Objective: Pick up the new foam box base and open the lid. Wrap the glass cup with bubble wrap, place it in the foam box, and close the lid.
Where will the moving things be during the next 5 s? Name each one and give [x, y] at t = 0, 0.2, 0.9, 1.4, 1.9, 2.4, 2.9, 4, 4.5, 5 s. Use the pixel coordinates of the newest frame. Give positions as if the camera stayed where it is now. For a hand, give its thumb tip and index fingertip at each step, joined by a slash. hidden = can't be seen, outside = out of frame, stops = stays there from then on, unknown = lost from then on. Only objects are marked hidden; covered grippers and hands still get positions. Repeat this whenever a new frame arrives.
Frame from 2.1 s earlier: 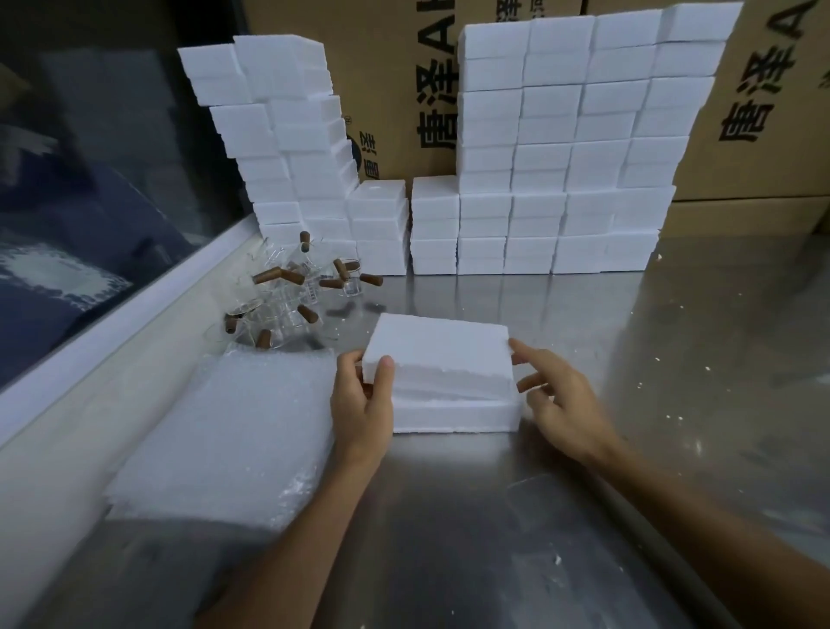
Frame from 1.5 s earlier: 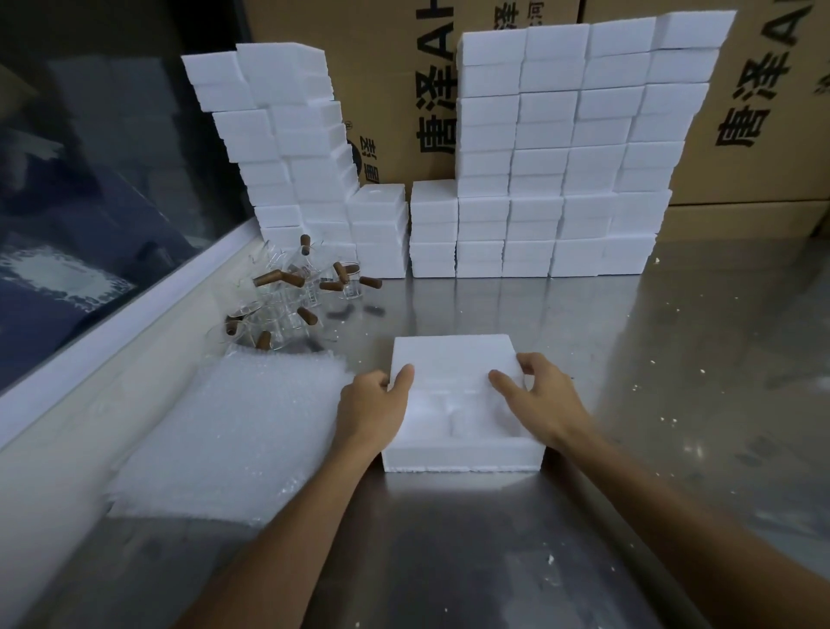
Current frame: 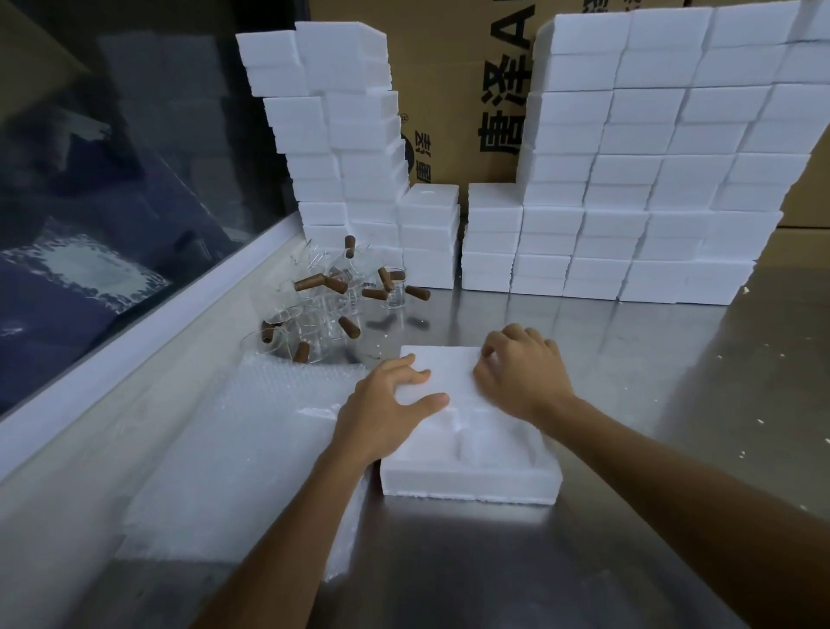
glass cup with wooden handle: hidden hidden hidden hidden [344, 272] [376, 263] [439, 314] [496, 389] [523, 396] [520, 396]
bubble wrap sheet: [240, 457] [240, 457] [240, 457] [240, 457] [240, 457] [240, 457] [240, 457] [240, 457] [240, 457] [305, 472]
left hand: [450, 394]/[431, 375] [449, 395]/[431, 375] [432, 388]/[416, 386] [450, 389]/[428, 372] [450, 391]/[428, 371] [452, 394]/[435, 373] [430, 362]/[392, 330] [473, 381]/[489, 361] [347, 369]/[330, 362] [324, 364]/[337, 356]
right hand: [485, 358]/[491, 357] [435, 336]/[434, 325] [311, 288]/[293, 251] [320, 278]/[319, 246] [351, 277]/[346, 249] [383, 259]/[388, 243] [439, 298]/[451, 297] [508, 419]/[523, 353] [536, 430]/[564, 366] [529, 434]/[566, 370]

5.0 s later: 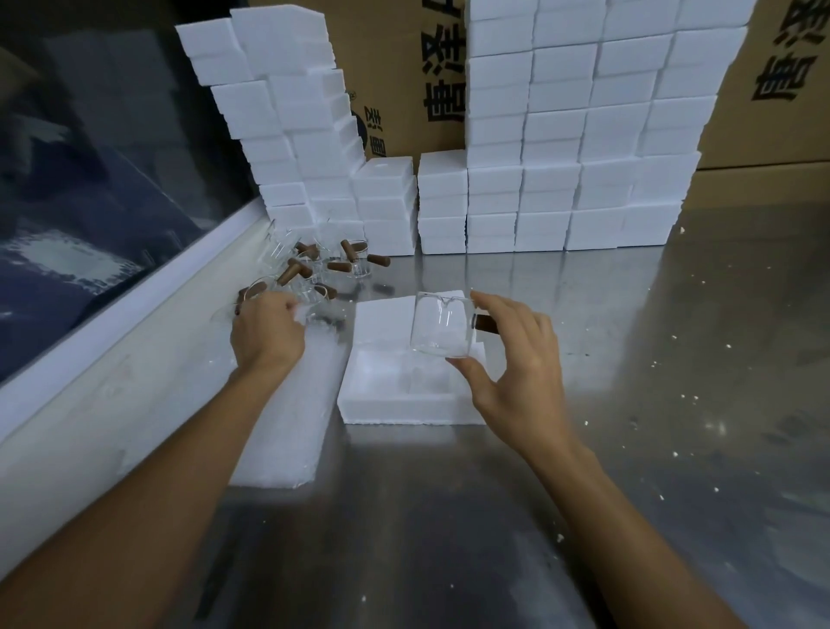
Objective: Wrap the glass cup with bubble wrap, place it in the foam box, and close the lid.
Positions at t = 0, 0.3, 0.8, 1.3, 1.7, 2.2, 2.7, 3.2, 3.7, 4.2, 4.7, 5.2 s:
glass cup with wooden handle: [444, 323] [446, 323] [461, 315] [460, 316] [484, 309] [435, 243] [416, 315] [415, 316] [415, 318] [389, 330] [380, 334] [357, 323]
bubble wrap sheet: [279, 415] [286, 407] [354, 285] [385, 297] [398, 311] [404, 346] [405, 308] [381, 291] [411, 319] [420, 334] [428, 342] [401, 326]
left hand: [286, 321]/[297, 314] [302, 294]/[308, 256] [366, 313]/[363, 323] [373, 324]/[359, 333] [381, 317]/[388, 320] [403, 332]/[411, 312] [387, 336]/[386, 251] [420, 348]/[451, 251] [350, 245]/[332, 246] [370, 290]/[388, 288] [398, 307]/[372, 289] [360, 297]/[352, 279]
right hand: [455, 355]/[477, 296] [456, 354]/[479, 295] [461, 344]/[496, 292] [454, 345]/[495, 298] [457, 334]/[500, 337] [452, 245]/[411, 276] [406, 290]/[422, 319] [427, 270]/[418, 268] [420, 289]/[404, 282] [390, 317]/[381, 302] [449, 366]/[436, 392] [449, 294]/[446, 292]

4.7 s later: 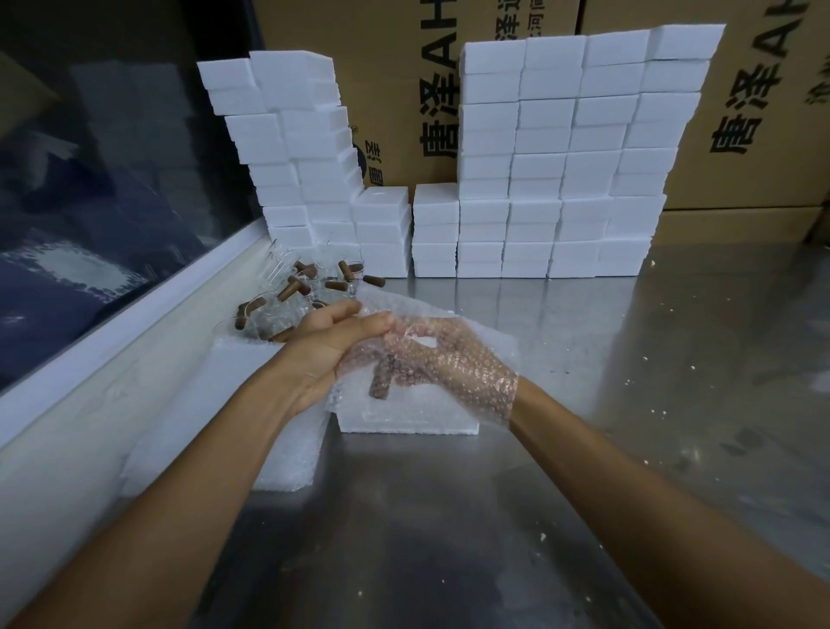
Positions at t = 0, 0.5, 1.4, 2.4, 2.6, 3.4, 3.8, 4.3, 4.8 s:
glass cup with wooden handle: [380, 345] [359, 335] [407, 335] [402, 354] [403, 352] [408, 355] [409, 358] [413, 340] [401, 342]
bubble wrap sheet: [425, 353] [401, 338] [417, 294] [404, 315] [395, 317] [402, 336] [406, 345] [419, 326] [408, 324]
left hand: [399, 320]/[372, 306] [364, 311]/[354, 296] [403, 324]/[401, 311] [359, 285]/[362, 289] [357, 285]/[374, 286] [373, 297]/[368, 290] [394, 329]/[404, 322] [439, 348]/[401, 361] [435, 338]/[403, 323]
right hand: [443, 376]/[431, 399] [444, 311]/[441, 308] [433, 313]/[431, 315] [454, 315]/[446, 291] [438, 309]/[469, 355] [456, 311]/[482, 359] [439, 306]/[457, 358] [458, 292]/[469, 348] [428, 310]/[427, 323]

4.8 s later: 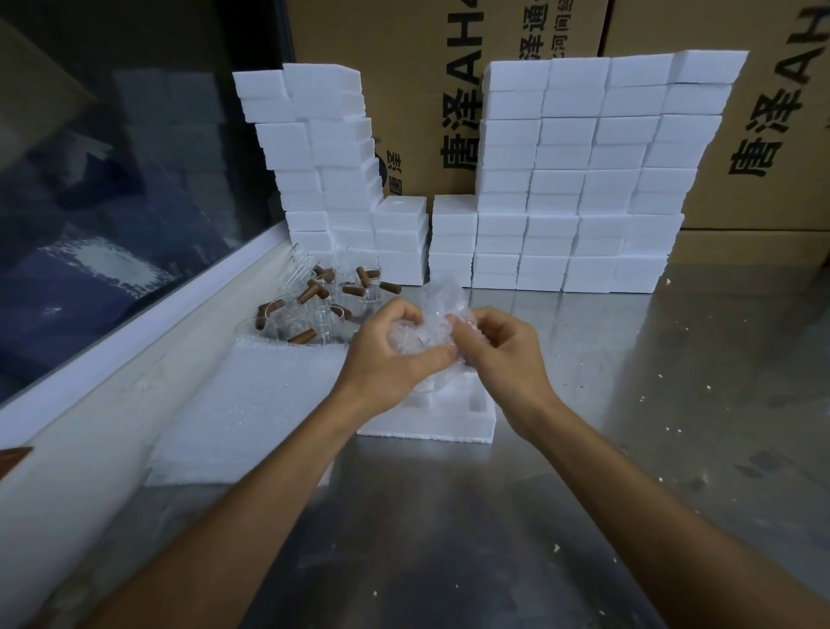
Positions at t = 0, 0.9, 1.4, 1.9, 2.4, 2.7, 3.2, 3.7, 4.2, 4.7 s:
glass cup with wooden handle: [423, 348] [426, 342] [434, 352] [441, 343] [439, 347] [438, 355] [436, 342] [428, 332] [404, 354] [403, 377]
bubble wrap sheet: [431, 331] [426, 339] [436, 346] [442, 340] [441, 344] [440, 354] [437, 341] [433, 331] [409, 353] [408, 377]
left hand: [457, 346]/[426, 329] [469, 366]/[439, 332] [416, 329]/[444, 332] [426, 335]/[445, 330] [423, 351]/[438, 329] [430, 396]/[435, 324] [420, 389]/[420, 304] [420, 369]/[408, 307] [407, 390]/[389, 315] [402, 400]/[387, 347]
right hand: [450, 318]/[448, 331] [422, 343]/[424, 350] [425, 388]/[427, 335] [428, 362]/[440, 306] [431, 368]/[438, 324] [428, 393]/[431, 336] [439, 374]/[443, 308] [442, 342]/[450, 298] [457, 339]/[455, 334] [448, 366]/[448, 355]

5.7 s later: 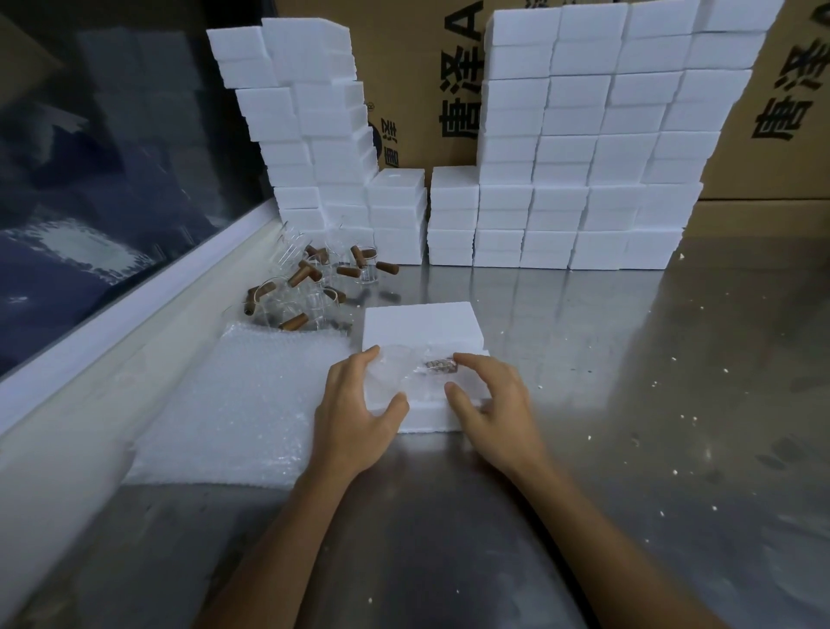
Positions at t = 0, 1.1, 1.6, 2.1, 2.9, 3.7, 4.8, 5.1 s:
white foam box lid: [421, 326] [421, 326] [436, 301] [437, 345] [435, 352] [431, 353] [427, 360] [428, 363]
left hand: [401, 392]/[377, 347] [386, 347]/[362, 323] [417, 371]/[371, 314] [388, 360]/[374, 329] [383, 349]/[384, 333] [391, 353]/[378, 339] [400, 395]/[372, 339] [398, 391]/[372, 345]
right hand: [452, 387]/[455, 357] [491, 329]/[495, 311] [546, 334]/[518, 328] [507, 350]/[505, 346] [492, 349]/[489, 316] [494, 346]/[495, 316] [470, 412]/[488, 340] [465, 422]/[490, 349]

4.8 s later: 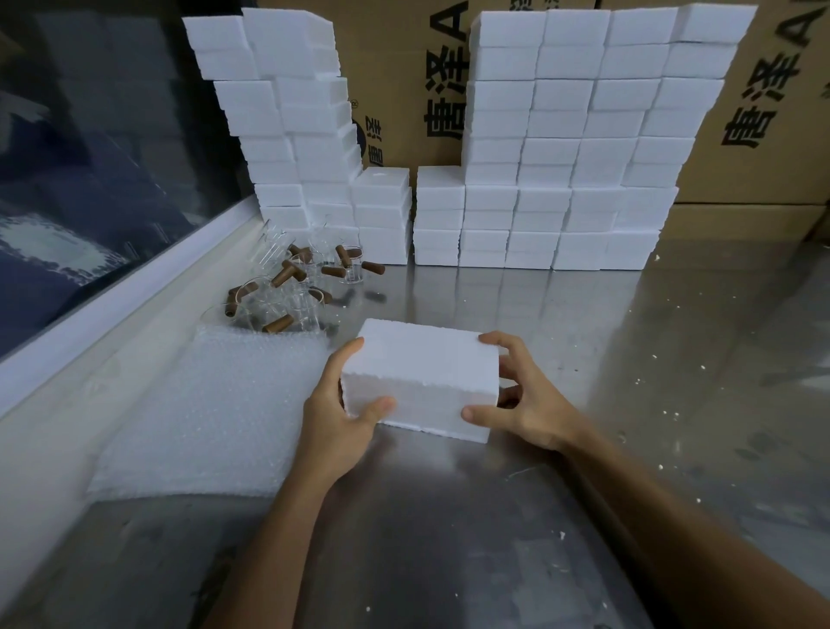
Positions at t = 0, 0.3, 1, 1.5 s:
white foam box lid: [421, 362] [422, 365] [433, 342] [435, 345]
white foam box base: [423, 412] [420, 416] [428, 396] [429, 397]
left hand: [391, 398]/[363, 341] [390, 394]/[363, 347] [434, 345]/[382, 330] [433, 347]/[379, 335]
right hand: [463, 413]/[479, 340] [459, 424]/[482, 350] [446, 407]/[495, 353] [450, 406]/[492, 351]

